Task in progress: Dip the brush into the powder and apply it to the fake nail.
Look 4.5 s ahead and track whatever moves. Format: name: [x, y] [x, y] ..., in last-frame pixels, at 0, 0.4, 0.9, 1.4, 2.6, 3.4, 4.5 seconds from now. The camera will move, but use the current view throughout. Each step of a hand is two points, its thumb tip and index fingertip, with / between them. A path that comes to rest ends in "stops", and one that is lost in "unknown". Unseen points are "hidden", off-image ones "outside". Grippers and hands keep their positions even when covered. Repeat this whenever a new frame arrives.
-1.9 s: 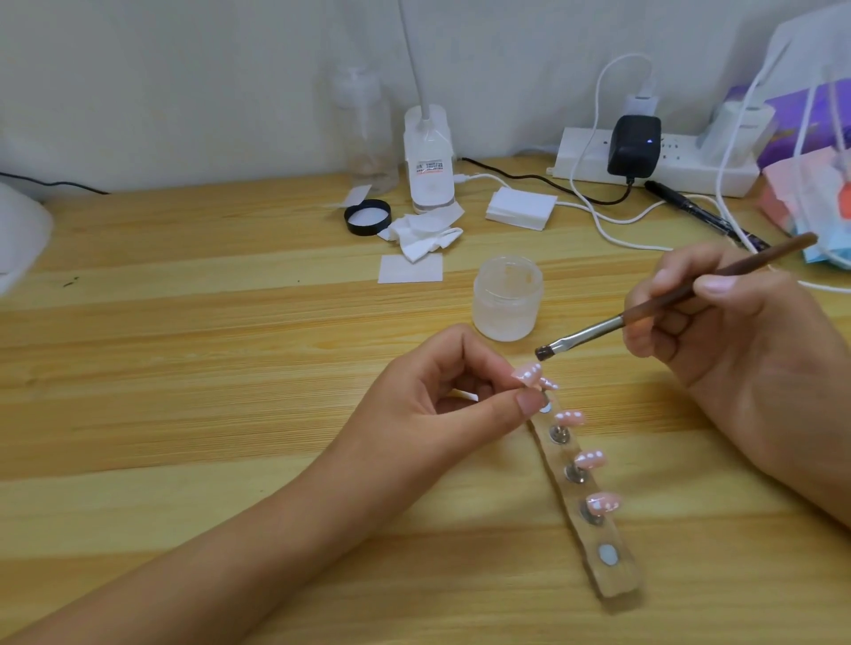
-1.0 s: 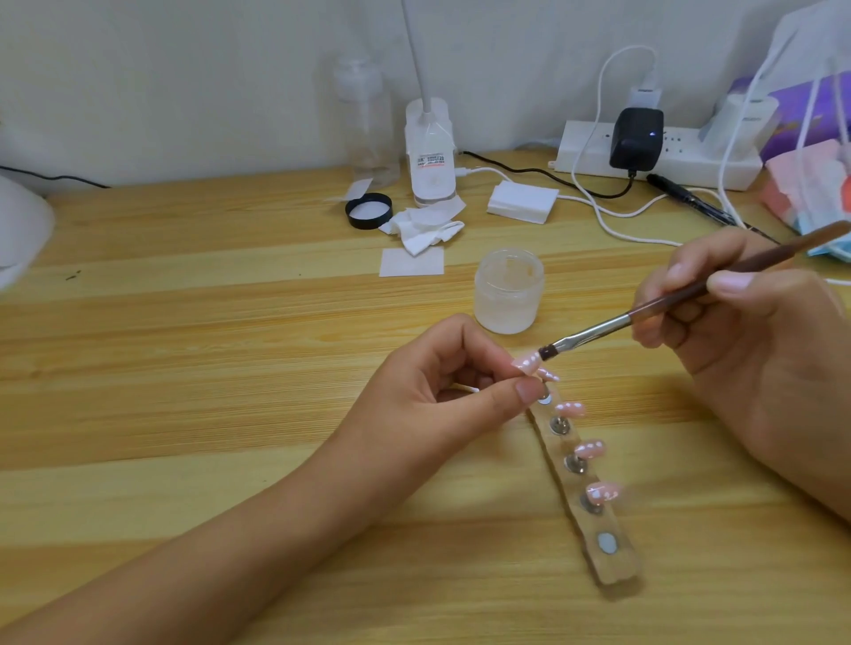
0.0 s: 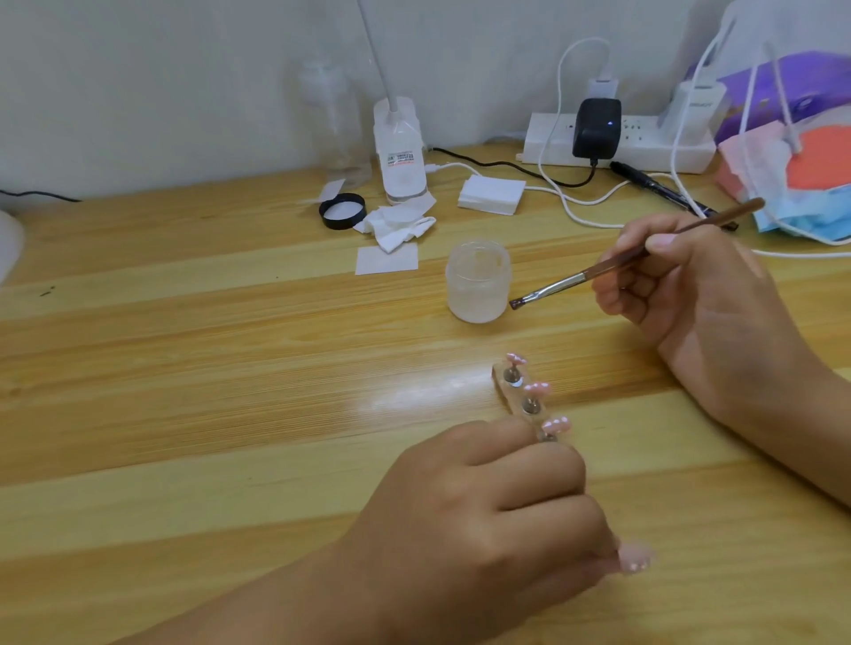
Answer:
brown-handled nail brush: [637, 253] [636, 252] [645, 239] [640, 243] [640, 248] [665, 228] [653, 250]
large pink dotted fake nail on stand: [633, 559] [616, 538] [648, 621] [632, 536] [541, 490] stops
small pink dotted fake nail on stand: [515, 360] [515, 360] [515, 360] [515, 360] [515, 360] [450, 276] [429, 265]
left hand: [621, 518]/[575, 518] [605, 538]/[598, 531] [601, 543]/[619, 516] [595, 509]/[596, 490] [527, 477]/[495, 472] [474, 304]/[472, 299] [439, 285]/[458, 290]
right hand: [640, 248]/[622, 254] [641, 247]/[622, 250] [641, 230]/[612, 233] [640, 231]/[609, 237] [642, 234]/[612, 243] [650, 237]/[613, 226] [624, 256]/[587, 263]

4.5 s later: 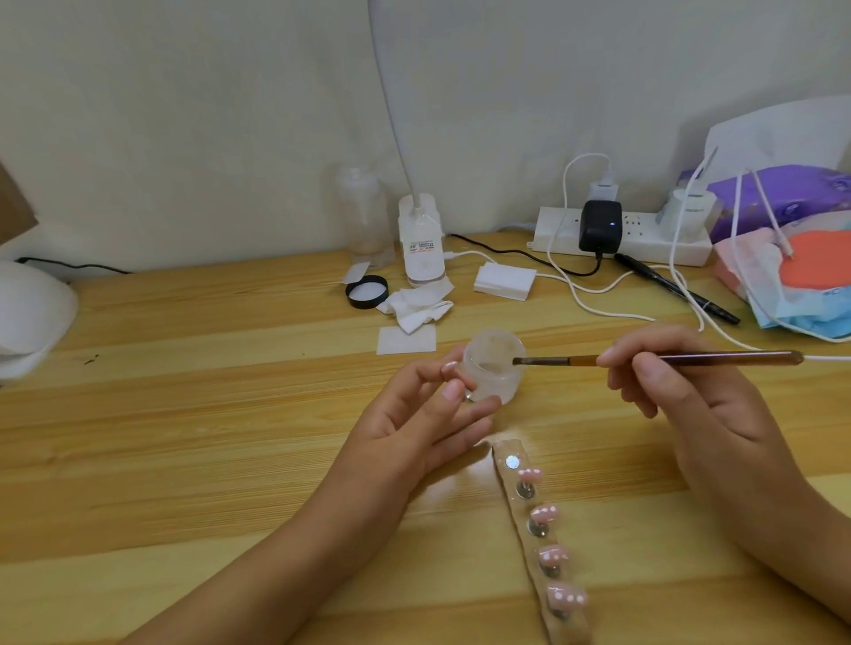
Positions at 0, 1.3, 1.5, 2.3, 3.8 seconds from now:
brown-handled nail brush: [657, 359] [653, 375] [667, 385] [659, 375] [633, 358]
small pink dotted fake nail on stand: [451, 367] [503, 421] [501, 412] [506, 417] [510, 423]
left hand: [459, 383]/[476, 388] [500, 437]/[497, 441] [493, 430]/[491, 434] [498, 437]/[498, 435] [504, 447]/[505, 438]
right hand: [630, 362]/[597, 367] [654, 368]/[614, 381] [660, 380]/[624, 396] [651, 373]/[619, 378] [640, 342]/[607, 352]

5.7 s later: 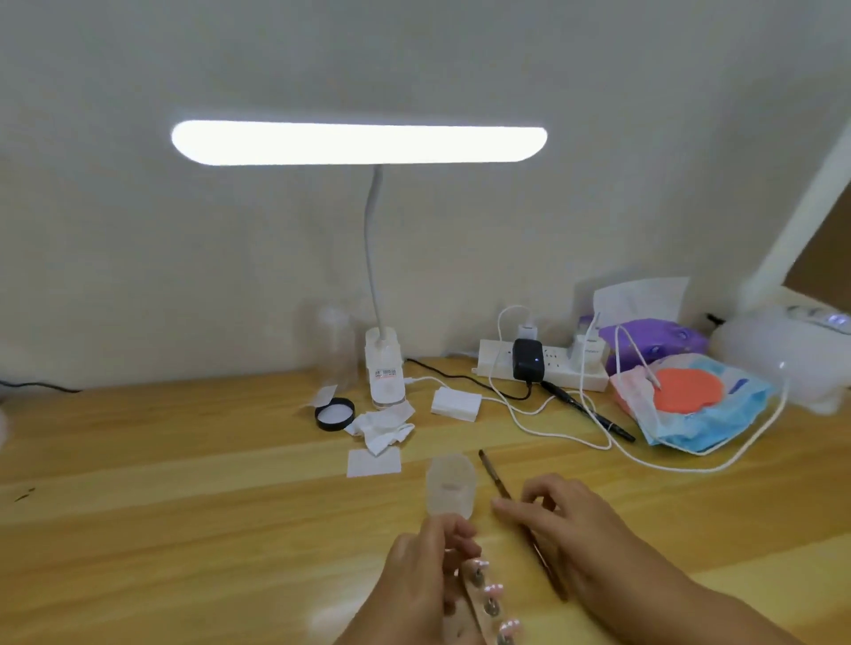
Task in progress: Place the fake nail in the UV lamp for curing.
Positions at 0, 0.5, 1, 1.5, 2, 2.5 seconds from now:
brown-handled nail brush: [523, 524] [503, 514] hidden hidden hidden hidden
tan nail holder strip: [489, 612] [686, 504] [813, 434] outside outside hidden

